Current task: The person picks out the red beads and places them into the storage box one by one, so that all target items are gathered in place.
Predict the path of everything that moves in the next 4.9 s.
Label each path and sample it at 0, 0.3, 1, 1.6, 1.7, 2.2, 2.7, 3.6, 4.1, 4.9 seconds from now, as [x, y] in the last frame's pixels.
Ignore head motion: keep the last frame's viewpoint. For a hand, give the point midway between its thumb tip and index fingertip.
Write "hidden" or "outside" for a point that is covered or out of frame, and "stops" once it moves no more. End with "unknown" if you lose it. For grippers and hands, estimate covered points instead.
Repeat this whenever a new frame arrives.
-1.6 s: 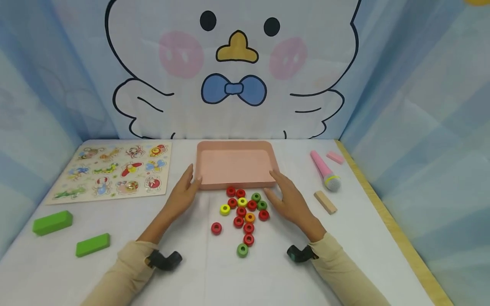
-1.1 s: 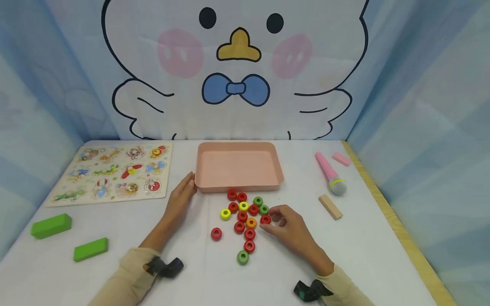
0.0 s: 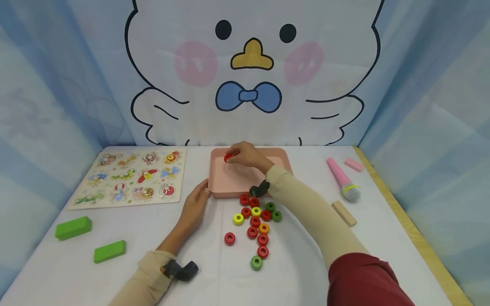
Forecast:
red bead: [263, 240] [263, 240] [263, 240] [263, 240] [263, 240] [259, 238] [262, 207] [248, 161] stops
right hand: [229, 158] [227, 160] [245, 174] [265, 237] [264, 237] [258, 239] [261, 206] [248, 161] [252, 167] [264, 248]

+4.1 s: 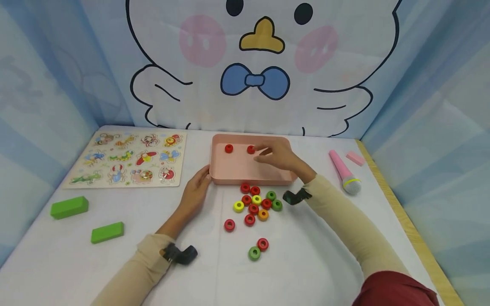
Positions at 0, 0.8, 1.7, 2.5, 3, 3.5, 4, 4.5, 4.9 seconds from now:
red bead: [263, 245] [264, 243] [275, 165] [268, 148] stops
red bead: [230, 225] [230, 225] [230, 225] [230, 225] [230, 225] [230, 225] [230, 226] [230, 225] [253, 175]
right hand: [255, 156] [265, 238] [276, 165] [269, 147] [269, 146] [243, 199] [231, 227] [231, 224] [253, 175]

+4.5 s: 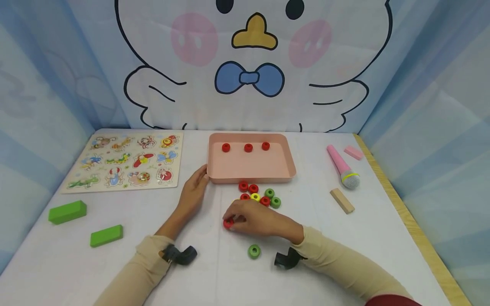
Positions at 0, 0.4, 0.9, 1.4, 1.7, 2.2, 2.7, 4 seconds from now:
red bead: [228, 224] [250, 173] [269, 157] stops
red bead: [248, 218] [248, 218] [248, 218] [248, 218] [248, 218] [248, 219] [248, 220] [251, 159]
right hand: [229, 223] [250, 173] [270, 156] [270, 155] [264, 168] [250, 220] [248, 222] [250, 158]

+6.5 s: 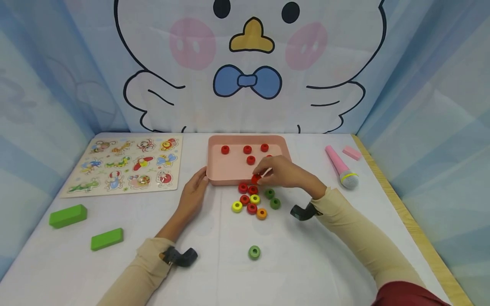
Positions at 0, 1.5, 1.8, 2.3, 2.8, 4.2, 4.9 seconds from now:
red bead: [256, 178] [228, 159] stops
red bead: [252, 208] [252, 208] [252, 208] [251, 209] [250, 208] [237, 152] [238, 154]
right hand: [256, 180] [233, 158] [239, 172] [253, 208] [251, 210] [237, 153] [239, 152]

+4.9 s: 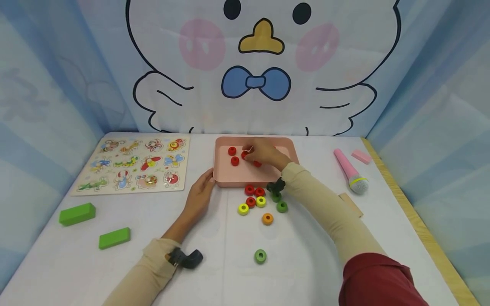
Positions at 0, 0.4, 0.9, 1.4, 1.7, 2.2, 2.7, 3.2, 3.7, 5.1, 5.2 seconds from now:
red bead: [250, 202] [250, 202] [250, 202] [250, 202] [251, 202] [250, 202] [250, 188] [245, 167] stops
right hand: [246, 154] [258, 145] [259, 178] [253, 201] [251, 203] [250, 204] [250, 188] [245, 167] [243, 166] [259, 195] [261, 189]

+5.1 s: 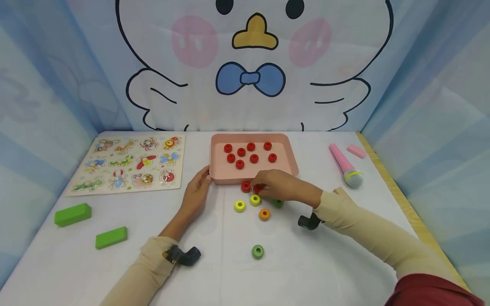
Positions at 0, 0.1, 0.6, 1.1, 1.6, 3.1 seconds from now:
red bead: [258, 188] [259, 182] [271, 165] [271, 167] hidden hidden
red bead: [246, 186] [246, 186] [246, 186] [246, 186] [246, 186] [237, 172]
right hand: [256, 192] [257, 185] [268, 167] [269, 169] [251, 182] [239, 176]

